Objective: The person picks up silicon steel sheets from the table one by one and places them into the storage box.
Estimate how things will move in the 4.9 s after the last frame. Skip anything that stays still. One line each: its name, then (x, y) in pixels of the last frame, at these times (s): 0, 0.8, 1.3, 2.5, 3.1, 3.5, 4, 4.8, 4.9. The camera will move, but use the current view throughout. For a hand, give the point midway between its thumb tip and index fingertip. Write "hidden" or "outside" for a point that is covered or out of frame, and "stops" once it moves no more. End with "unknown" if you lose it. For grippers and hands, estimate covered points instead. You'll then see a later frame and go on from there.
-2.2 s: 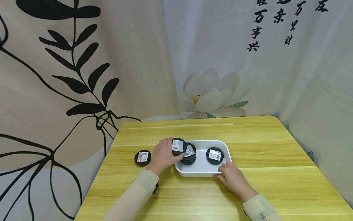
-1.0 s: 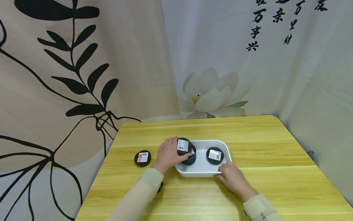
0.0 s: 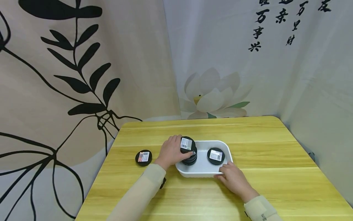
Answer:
black round steel sheet with barcode label: (187, 145) (190, 143) (192, 142) (196, 145) (200, 146) (203, 147) (204, 147) (209, 148) (210, 147)
left hand: (183, 144) (185, 143) (188, 143) (193, 145) (197, 147) (199, 148) (202, 148) (207, 149) (208, 149)

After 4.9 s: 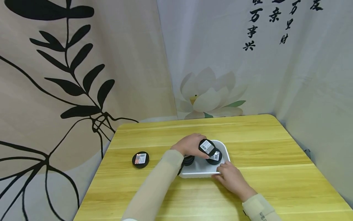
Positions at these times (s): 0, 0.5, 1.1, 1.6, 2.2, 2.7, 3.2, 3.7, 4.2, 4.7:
black round steel sheet with barcode label: (207, 147) (210, 149) (211, 149) (212, 150) (213, 150) (214, 151) stops
left hand: (204, 149) (207, 151) (208, 152) (209, 152) (210, 152) stops

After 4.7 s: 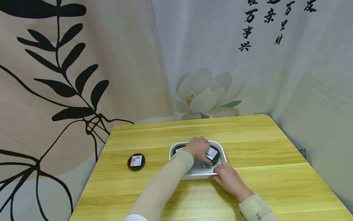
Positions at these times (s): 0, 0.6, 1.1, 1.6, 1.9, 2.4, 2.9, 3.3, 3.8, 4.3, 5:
left hand: (207, 156) (207, 156) (206, 155) (207, 155) (209, 154) (209, 153) (207, 152) (205, 152) (204, 152) (199, 150) (193, 152)

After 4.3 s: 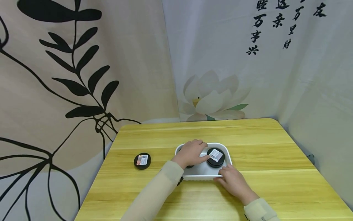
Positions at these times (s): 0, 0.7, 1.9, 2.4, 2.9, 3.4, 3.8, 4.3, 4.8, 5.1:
left hand: (205, 151) (199, 153) (186, 156) (183, 159) (181, 159) (178, 160) (176, 160) (172, 160) (169, 160) (167, 160)

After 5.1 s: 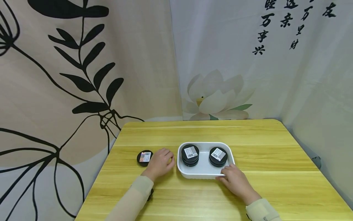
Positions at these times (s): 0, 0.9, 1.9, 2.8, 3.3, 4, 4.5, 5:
left hand: (170, 158) (165, 156) (160, 156) (153, 154) (150, 154) (147, 155) (146, 156) (144, 156)

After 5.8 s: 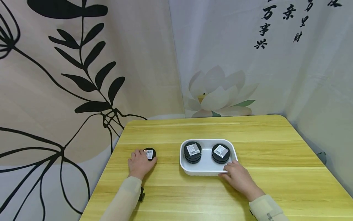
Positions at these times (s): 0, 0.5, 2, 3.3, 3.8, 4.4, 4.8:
black round steel sheet with red-marked label: (148, 155) (148, 155) (151, 152) (157, 150) (160, 149) (163, 147) (166, 145)
left hand: (146, 154) (145, 157) (148, 154) (153, 150) (156, 149) (159, 148) (162, 146)

